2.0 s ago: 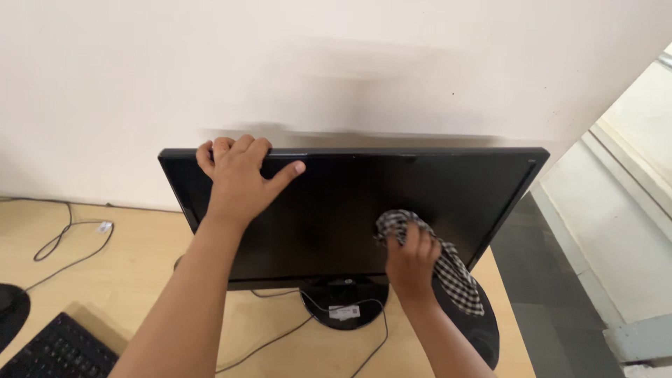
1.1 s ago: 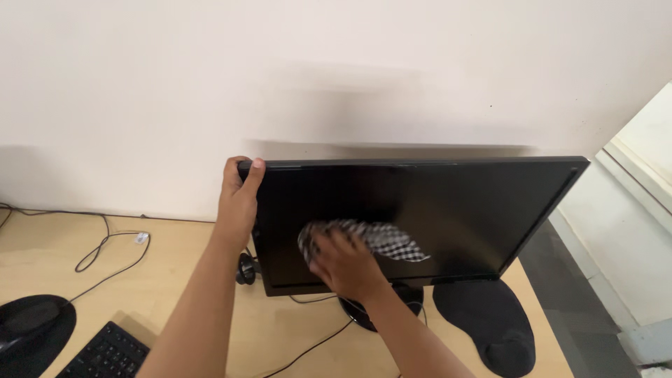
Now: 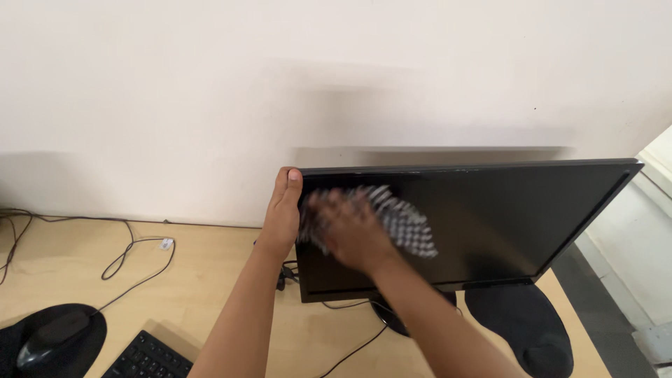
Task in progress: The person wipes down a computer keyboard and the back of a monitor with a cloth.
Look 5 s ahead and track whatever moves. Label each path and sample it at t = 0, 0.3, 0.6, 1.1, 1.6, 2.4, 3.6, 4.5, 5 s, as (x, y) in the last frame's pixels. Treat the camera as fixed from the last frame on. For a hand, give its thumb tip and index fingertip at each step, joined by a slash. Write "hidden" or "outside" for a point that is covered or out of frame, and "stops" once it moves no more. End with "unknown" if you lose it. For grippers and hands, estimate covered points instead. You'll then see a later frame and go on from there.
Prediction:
black and white checkered cloth: (374, 217) (368, 276) (393, 193) (413, 258) (411, 271) (461, 279) (530, 221) (563, 226) (478, 303)
left hand: (293, 170)/(306, 174) (293, 168)/(304, 174) (293, 168)/(307, 173) (299, 165)/(305, 175) (316, 169)/(302, 171) (443, 197)/(411, 156) (436, 216)/(417, 155) (437, 217)/(414, 157) (440, 219)/(417, 161)
right hand: (323, 235)/(316, 201) (357, 293)/(326, 281) (344, 201)/(330, 181) (391, 256)/(356, 254) (400, 288)/(366, 275) (452, 293)/(424, 288) (493, 221)/(492, 194) (586, 221)/(560, 222) (497, 282)/(477, 271)

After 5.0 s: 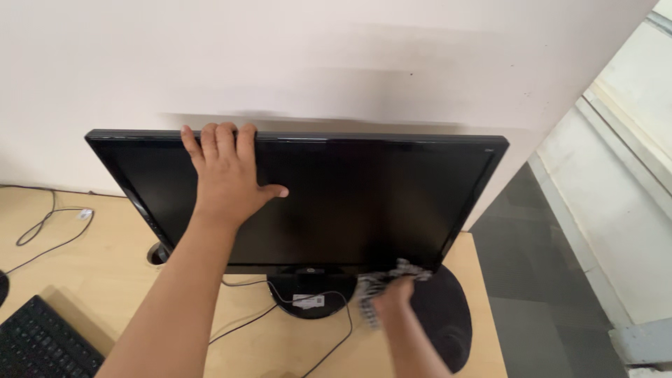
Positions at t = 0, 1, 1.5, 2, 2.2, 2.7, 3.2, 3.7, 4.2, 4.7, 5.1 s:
black and white checkered cloth: (386, 287) (309, 302) (305, 307) (209, 198) (226, 271) (173, 156) (261, 159) (438, 175) (445, 174) (460, 205) (433, 321)
black computer monitor: (301, 205) (301, 205) (301, 205) (301, 205) (301, 205) (301, 205) (301, 205) (301, 205) (286, 210) (299, 215) (316, 242)
left hand: (287, 194)/(248, 129) (289, 192)/(256, 128) (258, 180)/(221, 125) (114, 170)/(154, 162) (145, 180)/(151, 167) (157, 189)/(161, 167) (143, 173)/(150, 166) (129, 177)/(125, 169) (326, 153)/(294, 141) (327, 156)/(303, 146) (312, 154)/(310, 145)
right hand: (407, 267)/(391, 255) (282, 317)/(282, 307) (283, 327)/(277, 317) (180, 219)/(173, 201) (219, 290)/(203, 274) (106, 142)/(129, 135) (218, 133)/(244, 138) (409, 141)/(419, 153) (416, 145)/(425, 153) (476, 172)/(484, 184) (467, 291)/(477, 298)

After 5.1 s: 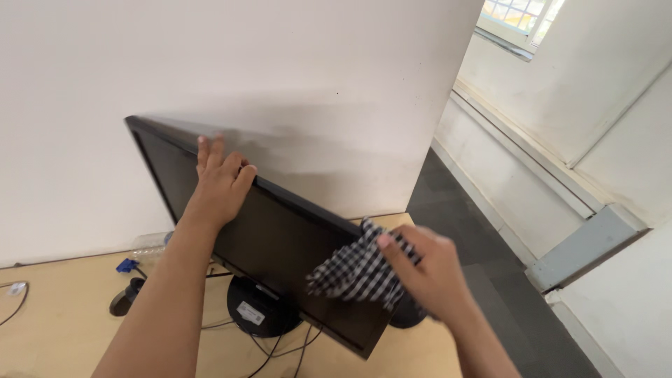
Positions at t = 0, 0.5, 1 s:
black and white checkered cloth: (365, 270) (299, 324) (276, 371)
black computer monitor: (268, 242) (227, 264) (175, 282)
left hand: (252, 168)/(248, 161) (227, 207)/(199, 211) (165, 247)/(111, 245)
right hand: (382, 239)/(394, 247) (324, 290)/(306, 278) (244, 375)/(229, 366)

